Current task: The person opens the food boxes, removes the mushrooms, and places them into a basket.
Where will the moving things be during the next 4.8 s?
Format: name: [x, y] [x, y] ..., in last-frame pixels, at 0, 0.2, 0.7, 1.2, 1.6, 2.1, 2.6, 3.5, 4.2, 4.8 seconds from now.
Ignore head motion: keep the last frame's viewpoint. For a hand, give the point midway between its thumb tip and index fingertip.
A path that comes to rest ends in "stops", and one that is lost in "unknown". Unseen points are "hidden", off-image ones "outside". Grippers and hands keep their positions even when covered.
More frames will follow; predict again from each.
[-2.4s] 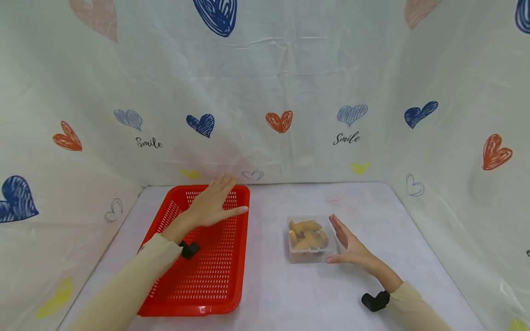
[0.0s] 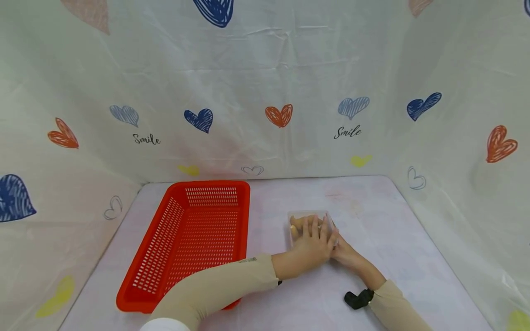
clear plastic box lid: [311, 229] [311, 229] [311, 228] [311, 227] [312, 220] [312, 211] [309, 199] [307, 192] [306, 194] [304, 197]
left hand: [332, 242] [333, 241] [334, 242] [335, 240] [334, 239] [327, 219] [317, 197] [296, 178] [288, 179] [286, 187]

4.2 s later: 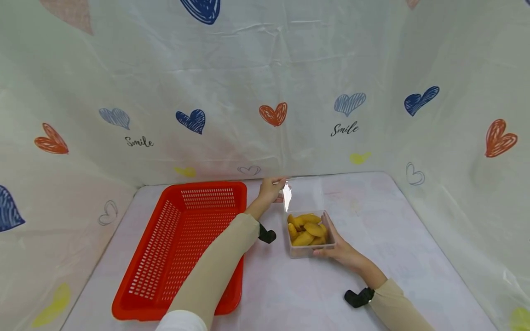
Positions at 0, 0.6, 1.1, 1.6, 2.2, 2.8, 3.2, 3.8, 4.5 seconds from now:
left hand: [285, 179] [282, 186] [281, 192] [281, 183] [286, 174] [308, 204] [315, 222] [316, 233] [317, 229]

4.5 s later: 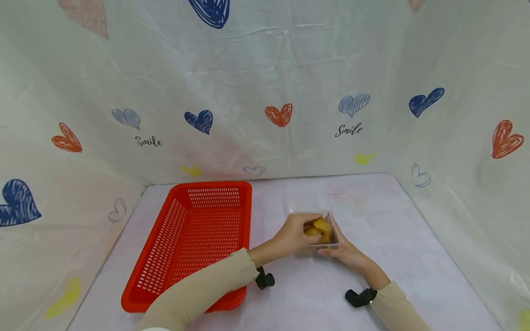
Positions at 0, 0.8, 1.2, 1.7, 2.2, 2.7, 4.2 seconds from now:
yellow mushroom: [317, 228] [278, 201] [250, 201] [223, 207] [221, 211] [225, 217] [223, 224]
left hand: [321, 228] [280, 199] [251, 200] [222, 206] [220, 211] [224, 215] [238, 198]

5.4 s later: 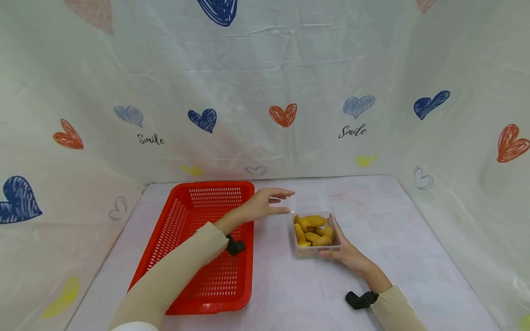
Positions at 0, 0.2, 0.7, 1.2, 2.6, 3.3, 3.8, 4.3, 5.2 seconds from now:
yellow mushroom: [313, 222] [313, 222] [313, 222] [313, 221] [317, 220] [296, 196] [250, 188] [223, 199] [217, 212]
left hand: [290, 204] [290, 203] [310, 207] [315, 221] [322, 220] [300, 195] [253, 185] [224, 197] [218, 208]

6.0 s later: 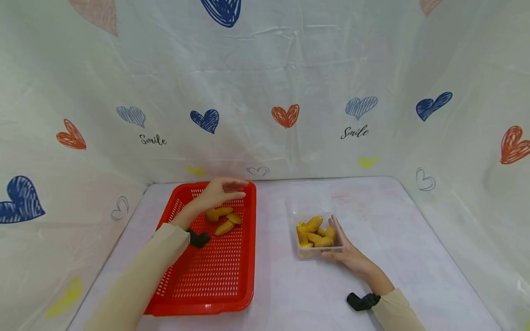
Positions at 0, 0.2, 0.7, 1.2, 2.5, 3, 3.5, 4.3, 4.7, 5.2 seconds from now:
yellow mushroom: [302, 236] [302, 236] [302, 236] [302, 236] [305, 236] [307, 230] [309, 220] [262, 195] [238, 193] [229, 202]
left hand: [242, 190] [262, 192] [301, 207] [311, 230] [310, 236] [310, 225] [302, 210] [253, 188] [227, 189] [218, 200]

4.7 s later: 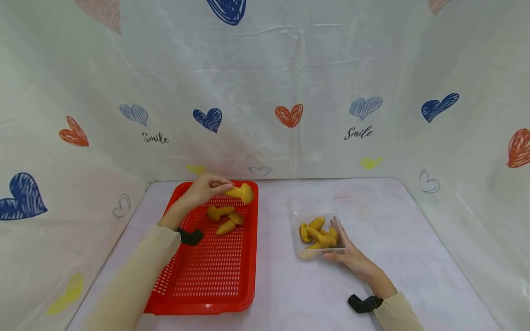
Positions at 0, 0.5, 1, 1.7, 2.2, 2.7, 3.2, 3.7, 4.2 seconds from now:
yellow mushroom: [240, 193] [230, 201] [230, 207] stops
left hand: [229, 189] [220, 199] [221, 207] [219, 185] [248, 175] [293, 187] [324, 212] [331, 238] [327, 244]

